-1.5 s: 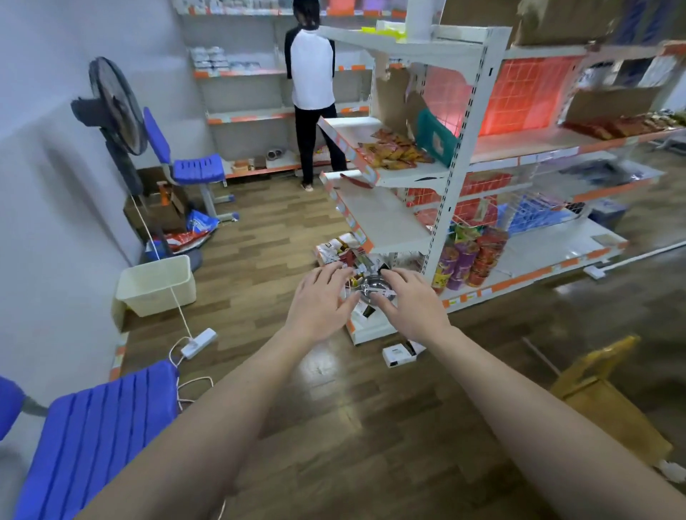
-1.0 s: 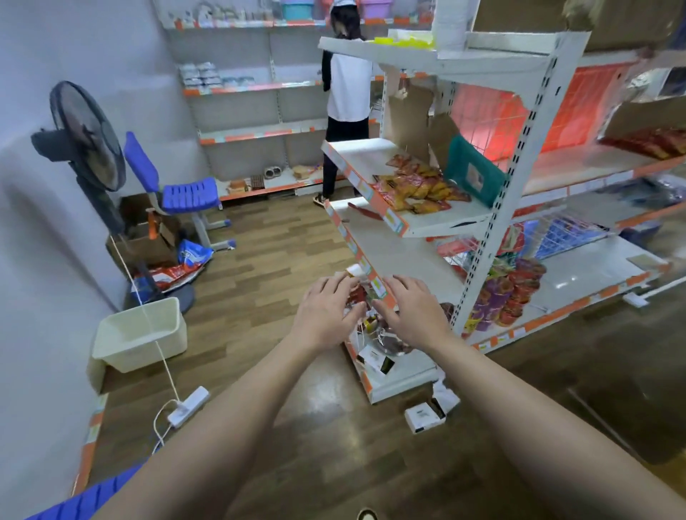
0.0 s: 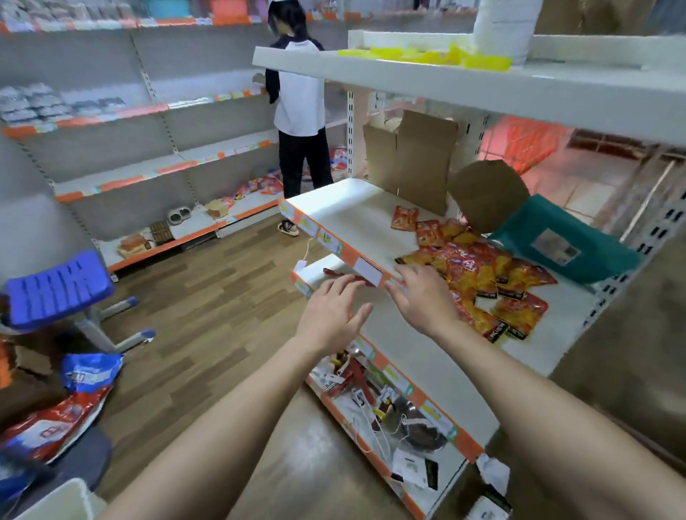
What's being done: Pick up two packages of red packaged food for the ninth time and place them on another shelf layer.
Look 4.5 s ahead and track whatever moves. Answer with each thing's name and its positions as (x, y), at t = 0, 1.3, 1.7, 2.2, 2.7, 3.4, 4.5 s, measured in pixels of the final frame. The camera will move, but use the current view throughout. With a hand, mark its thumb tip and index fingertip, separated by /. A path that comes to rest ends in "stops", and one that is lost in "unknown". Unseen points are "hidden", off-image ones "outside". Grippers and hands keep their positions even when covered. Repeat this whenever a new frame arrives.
red-orange snack packet: (404, 219) (404, 214) (394, 210) (393, 221) (421, 233) outside hidden
red-orange snack packet: (430, 233) (421, 230) (423, 228) (435, 210) (451, 243) outside hidden
left hand: (369, 302)/(361, 280) (404, 220)/(398, 209) (395, 219)/(396, 211) (390, 230)/(396, 224) (411, 239)/(421, 227) (665, 512)/outside unknown
right hand: (389, 282)/(399, 270) (416, 239)/(438, 235) (419, 237)/(443, 232) (427, 214)/(438, 215) (442, 248)/(460, 237) outside unknown

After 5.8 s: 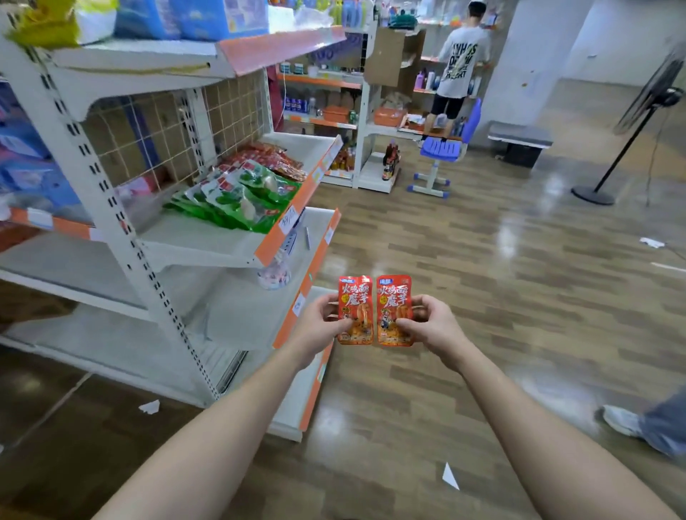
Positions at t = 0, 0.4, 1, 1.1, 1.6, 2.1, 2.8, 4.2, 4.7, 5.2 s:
red-orange snack packet: (355, 310) (367, 251) (370, 195) (365, 186) (320, 144) (287, 143) (290, 161) (288, 171) stops
red-orange snack packet: (393, 310) (396, 248) (394, 185) (387, 177) (339, 137) (297, 139) (294, 145) (298, 159) stops
left hand: (351, 324)/(348, 303) (367, 257)/(361, 243) (374, 199)/(366, 190) (369, 190)/(360, 181) (326, 148)/(304, 131) (294, 142)/(275, 124) (294, 154)/(276, 146) (289, 161)/(282, 157) stops
right hand: (397, 323)/(402, 308) (399, 255)/(402, 244) (399, 192)/(399, 181) (391, 183)/(390, 174) (343, 144)/(343, 136) (305, 145)/(297, 139) (299, 149)/(293, 143) (301, 160)/(294, 156) stops

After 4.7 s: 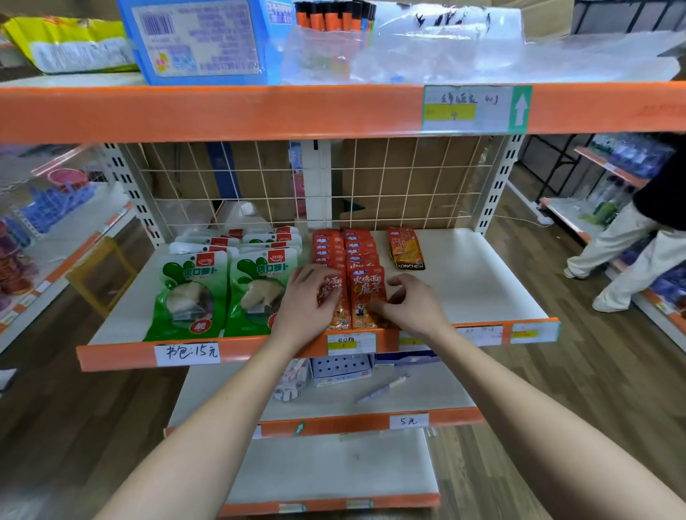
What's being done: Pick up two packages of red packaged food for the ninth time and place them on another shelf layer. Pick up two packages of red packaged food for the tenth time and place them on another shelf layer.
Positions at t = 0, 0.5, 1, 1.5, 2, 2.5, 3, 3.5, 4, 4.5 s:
left hand: (337, 287)/(338, 273) (338, 291)/(338, 275) (294, 314)/(283, 300) (60, 422)/(33, 392) outside outside outside outside outside outside
right hand: (367, 299)/(388, 280) (369, 298)/(383, 279) (333, 297)/(337, 273) (105, 396)/(107, 351) outside outside outside outside outside outside

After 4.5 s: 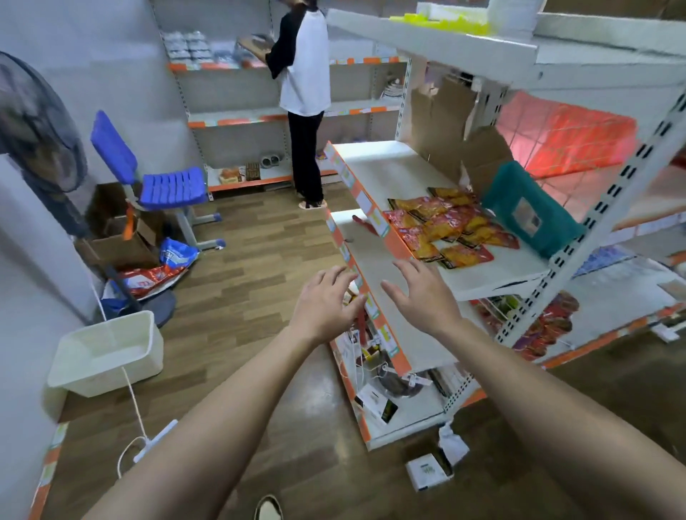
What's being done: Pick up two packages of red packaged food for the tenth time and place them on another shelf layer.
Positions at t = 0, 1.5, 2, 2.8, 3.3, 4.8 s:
red and yellow KONCHEW packet: hidden (434, 205) (435, 194) (421, 197) (420, 198) outside
red and yellow KONCHEW packet: hidden (448, 219) (449, 219) (451, 216) (441, 221) outside
left hand: (362, 294)/(353, 272) (433, 206)/(429, 201) (431, 202)/(435, 189) (412, 203)/(428, 196) (409, 199)/(430, 198) outside
right hand: (385, 281)/(398, 263) (439, 217)/(463, 222) (423, 224)/(468, 219) (444, 217)/(469, 211) (429, 217)/(452, 224) outside

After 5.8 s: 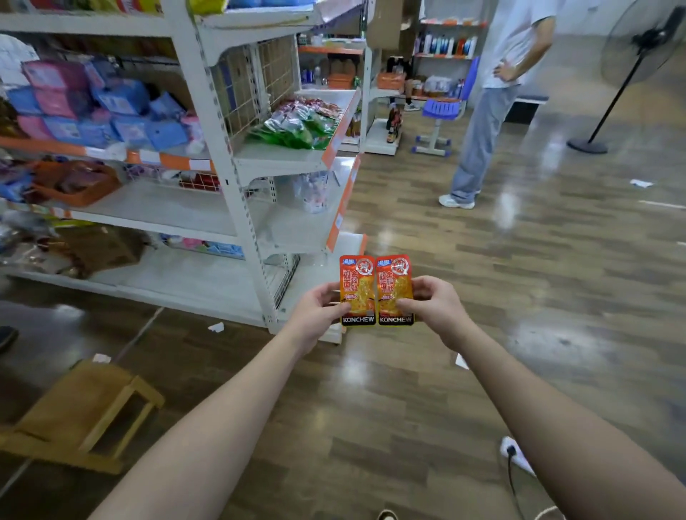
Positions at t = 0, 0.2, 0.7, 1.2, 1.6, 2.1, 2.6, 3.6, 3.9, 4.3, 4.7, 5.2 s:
red and yellow KONCHEW packet: (358, 289) (381, 256) (396, 185) (398, 148) (398, 123) (364, 88) (331, 72) (319, 87) (317, 88) (324, 73) stops
red and yellow KONCHEW packet: (394, 289) (413, 255) (419, 186) (416, 149) (411, 121) (374, 87) (334, 78) (315, 90) (314, 90) (318, 81) (317, 97) (316, 100)
left hand: (347, 309)/(346, 291) (371, 274)/(369, 259) (388, 202)/(388, 190) (391, 164)/(391, 154) (393, 139)/(389, 132) (359, 104)/(351, 99) (328, 86)/(316, 73) (314, 100)/(299, 94) (313, 102)/(298, 95) (315, 89)/(307, 88) (323, 96)/(318, 93) (330, 94)/(322, 97)
right hand: (398, 305)/(401, 290) (417, 268)/(419, 256) (423, 196)/(425, 187) (418, 158)/(420, 151) (414, 128)/(413, 123) (376, 96)/(374, 91) (338, 88)/(337, 82) (317, 95)/(312, 92) (317, 95)/(311, 92) (318, 84)/(316, 83) (319, 99)/(312, 98) (318, 103)/(309, 99)

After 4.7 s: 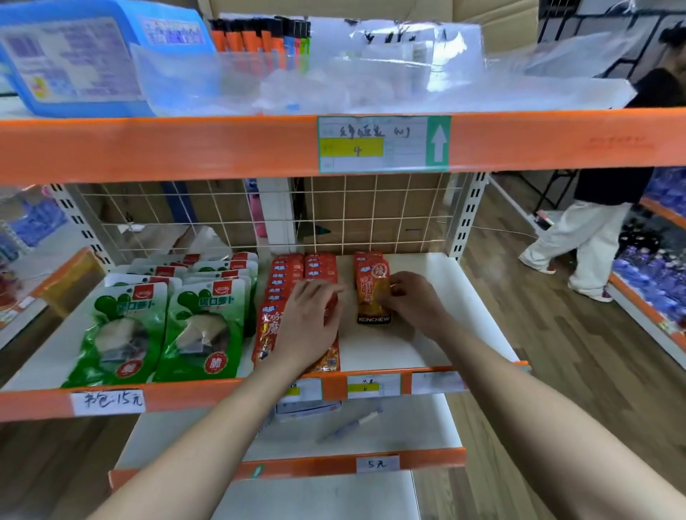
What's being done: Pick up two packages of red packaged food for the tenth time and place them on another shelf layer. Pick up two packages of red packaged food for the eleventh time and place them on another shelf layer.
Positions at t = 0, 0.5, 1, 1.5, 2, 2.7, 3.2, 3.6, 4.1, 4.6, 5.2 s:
left hand: (338, 302)/(339, 291) (345, 311)/(342, 302) (345, 313)/(342, 304) (328, 314)/(324, 302) (150, 374)/(131, 348) outside outside outside outside outside outside
right hand: (376, 298)/(383, 285) (369, 302)/(386, 282) (363, 298)/(386, 274) (379, 292)/(383, 269) (184, 355)/(187, 315) outside outside outside outside outside outside

